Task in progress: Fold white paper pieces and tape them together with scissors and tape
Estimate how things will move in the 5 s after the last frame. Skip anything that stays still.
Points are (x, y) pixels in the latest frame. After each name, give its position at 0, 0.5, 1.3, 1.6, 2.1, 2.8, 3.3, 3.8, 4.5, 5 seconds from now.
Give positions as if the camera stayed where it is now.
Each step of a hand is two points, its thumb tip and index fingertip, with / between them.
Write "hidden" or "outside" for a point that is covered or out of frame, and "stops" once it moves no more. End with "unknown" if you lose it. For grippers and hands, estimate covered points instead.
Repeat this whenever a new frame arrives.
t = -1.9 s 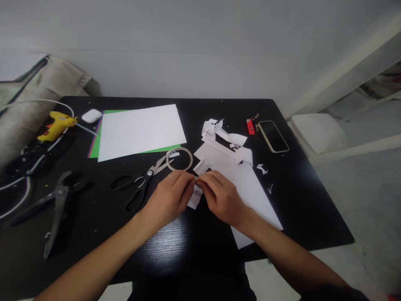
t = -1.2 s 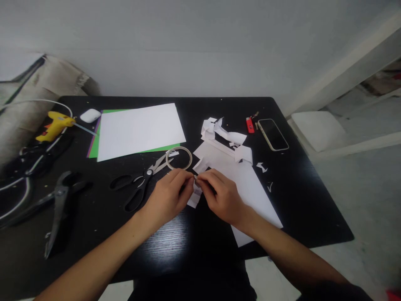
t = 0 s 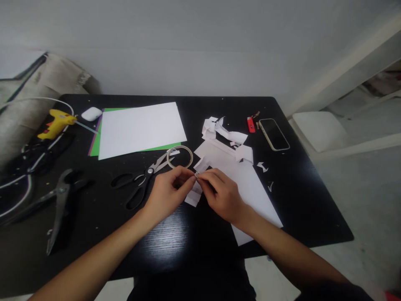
small folded white paper piece: (196, 176) (195, 176) (204, 167) (204, 166) (201, 169) (197, 176) (196, 176) (197, 176) (197, 176) (197, 167)
left hand: (196, 178)/(195, 178) (193, 178)/(194, 179) (183, 167)/(183, 171) (185, 166)/(184, 171) (197, 178)/(195, 179) (193, 181)/(197, 180) (192, 184)/(198, 181) (193, 183)/(198, 181) (193, 182)/(196, 180) (193, 176)/(192, 178)
right hand: (202, 179)/(195, 180) (202, 179)/(196, 181) (207, 165)/(208, 165) (206, 169)/(208, 165) (202, 173)/(209, 173) (202, 179)/(194, 177) (202, 180)/(193, 178) (203, 180)/(193, 178) (203, 180)/(197, 179) (214, 166)/(213, 168)

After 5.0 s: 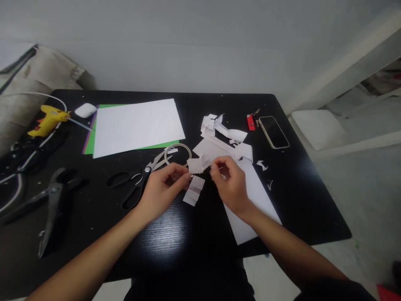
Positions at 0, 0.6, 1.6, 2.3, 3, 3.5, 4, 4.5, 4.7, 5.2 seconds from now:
small folded white paper piece: (195, 166) (181, 154) (194, 179) (174, 164) (172, 163) (170, 161) (171, 162) (178, 168) (183, 176) (192, 181)
long creased white paper strip: (194, 191) (194, 191) (194, 191) (194, 191) (188, 208) (196, 195) (195, 190) (202, 180) (203, 179) (209, 176)
left hand: (191, 175)/(190, 177) (177, 162)/(176, 165) (192, 181)/(189, 182) (171, 164)/(166, 163) (172, 165)/(168, 162) (169, 163)/(167, 159) (170, 164)/(169, 158) (181, 176)/(177, 166) (185, 184)/(185, 174) (191, 189)/(196, 177)
right hand: (212, 165)/(212, 167) (211, 159)/(210, 157) (198, 179)/(203, 170) (194, 190)/(192, 174) (188, 213)/(178, 201) (187, 198)/(193, 196) (191, 191)/(195, 186) (194, 187)/(200, 172) (195, 183)/(198, 173) (196, 178)/(199, 170)

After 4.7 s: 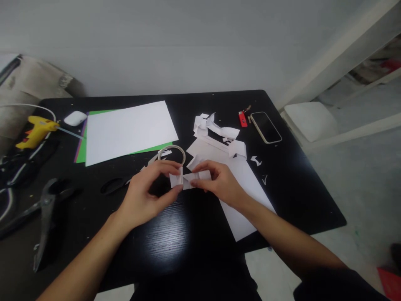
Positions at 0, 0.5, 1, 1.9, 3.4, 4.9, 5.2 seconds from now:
small folded white paper piece: (177, 178) (187, 182) (181, 176) (189, 182) (187, 182) stops
left hand: (179, 186)/(178, 176) (186, 190)/(189, 177) (182, 189)/(176, 169) (186, 190)/(195, 174) (186, 189)/(192, 174) (185, 189)/(192, 174) (187, 189)/(188, 167)

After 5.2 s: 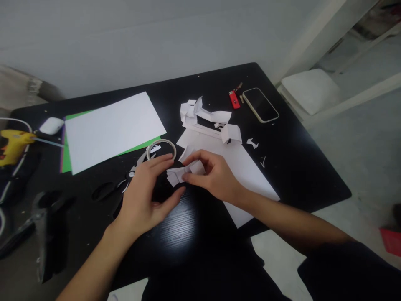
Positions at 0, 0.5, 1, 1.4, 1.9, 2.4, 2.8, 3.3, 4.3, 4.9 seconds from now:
small folded white paper piece: (175, 176) (175, 174) (176, 174) (177, 173) (177, 174) (178, 173) (178, 176) (178, 173) (181, 166) (179, 165)
long creased white paper strip: (191, 171) (192, 171) (192, 174) (187, 176) (182, 185) (182, 184) (181, 189) (181, 189) (181, 186) (174, 184)
left hand: (179, 184)/(175, 162) (175, 178)/(172, 174) (174, 178)/(173, 176) (174, 181)/(174, 175) (173, 180)/(175, 173) (174, 178)/(175, 178) (173, 177)/(175, 183) (171, 173)/(173, 182) (180, 180)/(177, 183) (174, 176)/(175, 179)
right hand: (180, 179)/(184, 165) (179, 181)/(183, 172) (179, 180)/(183, 174) (177, 178)/(182, 175) (176, 183)/(180, 176) (177, 175)/(181, 173) (176, 174)/(180, 176) (177, 171)/(180, 175) (181, 170)/(182, 154) (184, 170)/(181, 163)

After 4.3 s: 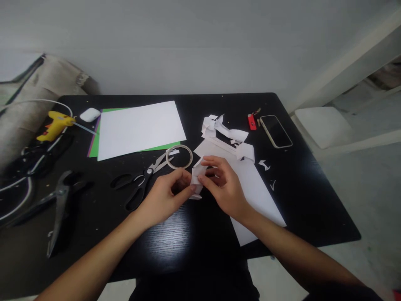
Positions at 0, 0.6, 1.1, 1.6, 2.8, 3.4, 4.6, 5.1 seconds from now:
small folded white paper piece: (199, 172) (197, 171) (197, 173) (196, 176) (205, 170) (208, 170) (194, 172) (195, 176)
long creased white paper strip: (196, 191) (190, 188) (192, 188) (189, 197) (191, 177) (191, 174) (202, 181) (201, 189)
left hand: (195, 185)/(191, 187) (191, 180)/(191, 183) (191, 181)/(189, 185) (192, 183)/(191, 185) (192, 184)/(192, 168) (192, 181)/(192, 165) (191, 179)/(188, 162) (191, 177)/(191, 173)
right hand: (199, 176)/(202, 161) (202, 176)/(200, 170) (203, 175)/(202, 176) (193, 190)/(202, 182) (203, 173)/(209, 171) (203, 175)/(210, 170) (197, 181)/(204, 174) (195, 180)/(197, 180)

